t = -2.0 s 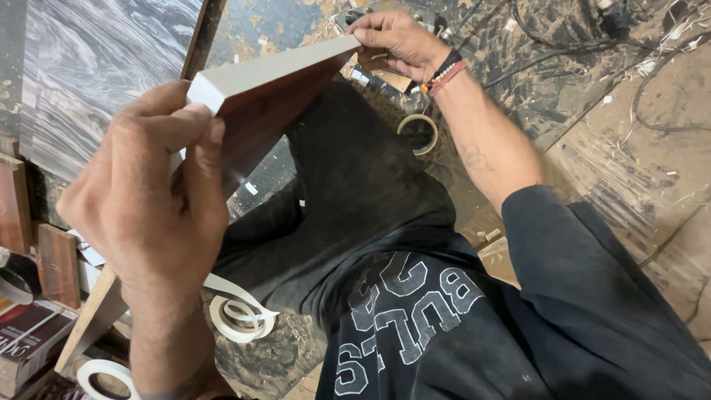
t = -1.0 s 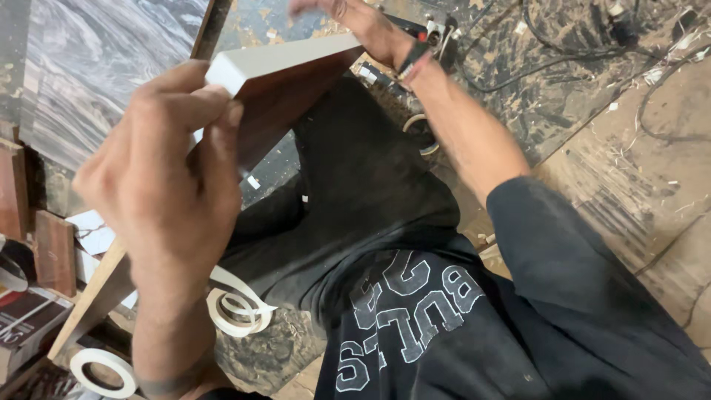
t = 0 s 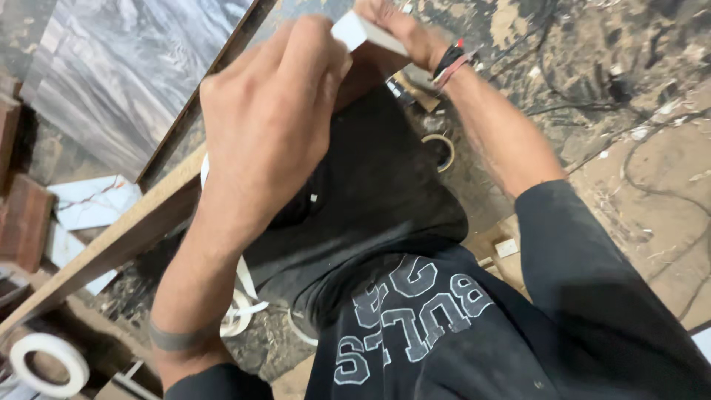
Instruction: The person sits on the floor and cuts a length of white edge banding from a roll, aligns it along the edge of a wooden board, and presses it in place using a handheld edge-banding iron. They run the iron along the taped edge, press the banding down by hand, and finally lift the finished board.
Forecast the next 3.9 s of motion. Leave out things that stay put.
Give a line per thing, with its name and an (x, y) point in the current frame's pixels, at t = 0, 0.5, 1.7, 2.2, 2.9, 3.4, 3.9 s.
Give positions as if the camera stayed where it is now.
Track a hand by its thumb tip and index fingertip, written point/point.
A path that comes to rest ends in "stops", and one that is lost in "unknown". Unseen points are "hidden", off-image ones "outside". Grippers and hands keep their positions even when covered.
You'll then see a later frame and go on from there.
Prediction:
dark brown wooden board: (194, 183) (202, 187) (193, 201) (153, 225) (173, 174) (136, 197) (140, 205)
white edge banding strip: (350, 30) (371, 33) (359, 44) (272, 103) (183, 130) (137, 160) (127, 189)
left hand: (334, 61)/(325, 66) (347, 73)/(324, 70) (331, 95)/(300, 45) (269, 131)/(216, 118) (162, 154)/(146, 157) (107, 197)/(102, 188) (185, 144)/(152, 126)
right hand: (372, 1)/(346, 31) (409, 10)/(367, 8) (398, 55)/(387, 14) (353, 66)/(359, 29) outside (295, 28)/(278, 10) (292, 41)/(285, 18)

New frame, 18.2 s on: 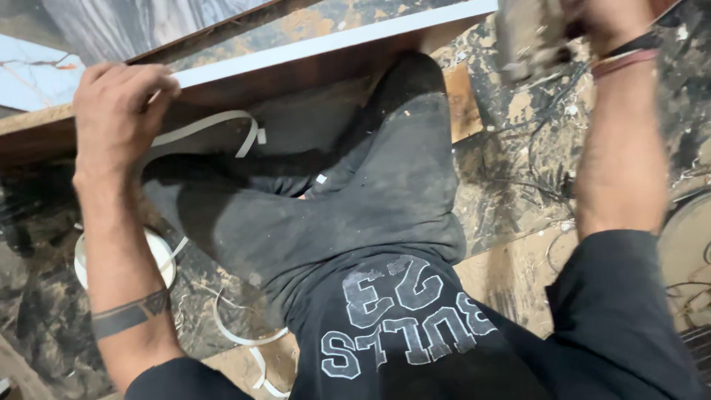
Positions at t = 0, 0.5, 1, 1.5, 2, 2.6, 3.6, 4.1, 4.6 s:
dark brown wooden board: (189, 102) (192, 89) (178, 93) (183, 94) (186, 98) (187, 98) (192, 98) (201, 106) (199, 105)
white edge banding strip: (222, 69) (221, 64) (204, 69) (203, 69) (208, 72) (201, 70) (208, 71) (217, 83) (216, 76)
left hand: (170, 87)/(165, 94) (168, 88)/(164, 92) (171, 89)/(165, 89) (170, 85)/(164, 88) (172, 89)/(166, 93) (166, 88)/(161, 93) (169, 89)/(163, 94) outside outside

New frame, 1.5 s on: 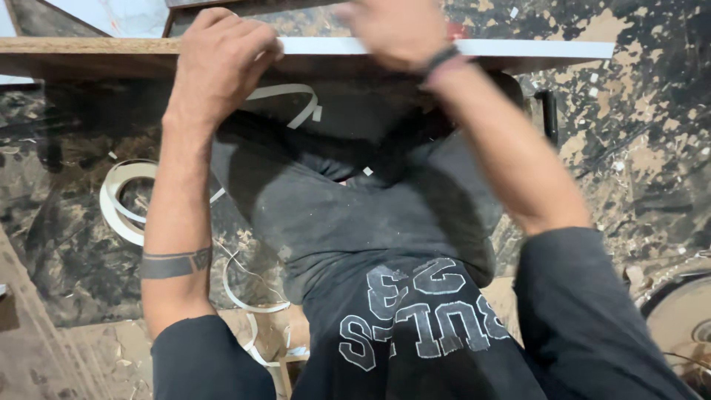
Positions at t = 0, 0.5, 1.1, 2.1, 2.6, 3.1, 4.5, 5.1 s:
dark brown wooden board: (278, 67) (280, 71) (279, 71) (284, 72) (279, 78) (277, 76) (325, 77) (367, 78)
white edge banding strip: (300, 46) (304, 50) (302, 48) (307, 50) (304, 61) (307, 54) (354, 57) (428, 58)
left hand: (268, 55)/(264, 57) (269, 59)/(264, 62) (263, 56)/(258, 60) (266, 59)/(259, 62) (495, 22)/(463, 8) (503, 23)/outside (345, 80)/(331, 54) (417, 77)/(409, 60)
right hand: (357, 17)/(364, 14) (467, 34)/(487, 10) (444, 62)/(449, 17) unknown

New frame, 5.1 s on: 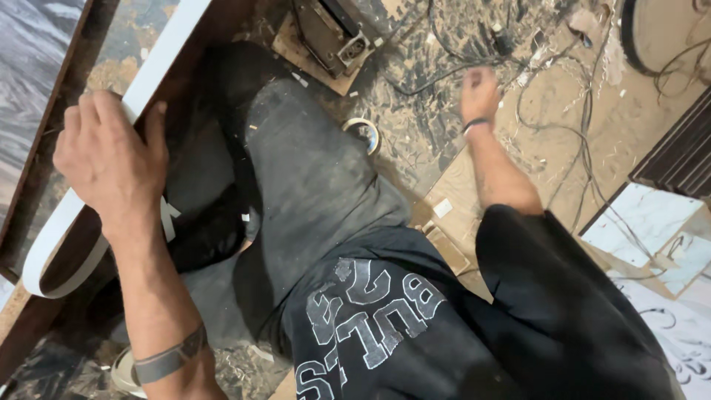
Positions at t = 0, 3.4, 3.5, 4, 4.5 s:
dark brown wooden board: (106, 189) (155, 91) (160, 94) (157, 109) (168, 106)
white edge banding strip: (133, 106) (106, 106) (107, 117) (105, 134) (129, 99)
left hand: (152, 127)/(118, 130) outside (7, 312)/outside (15, 321)/outside (144, 129)/(104, 106)
right hand: (468, 65)/(469, 61) outside outside (163, 70)/(145, 56) (139, 107)/(109, 82)

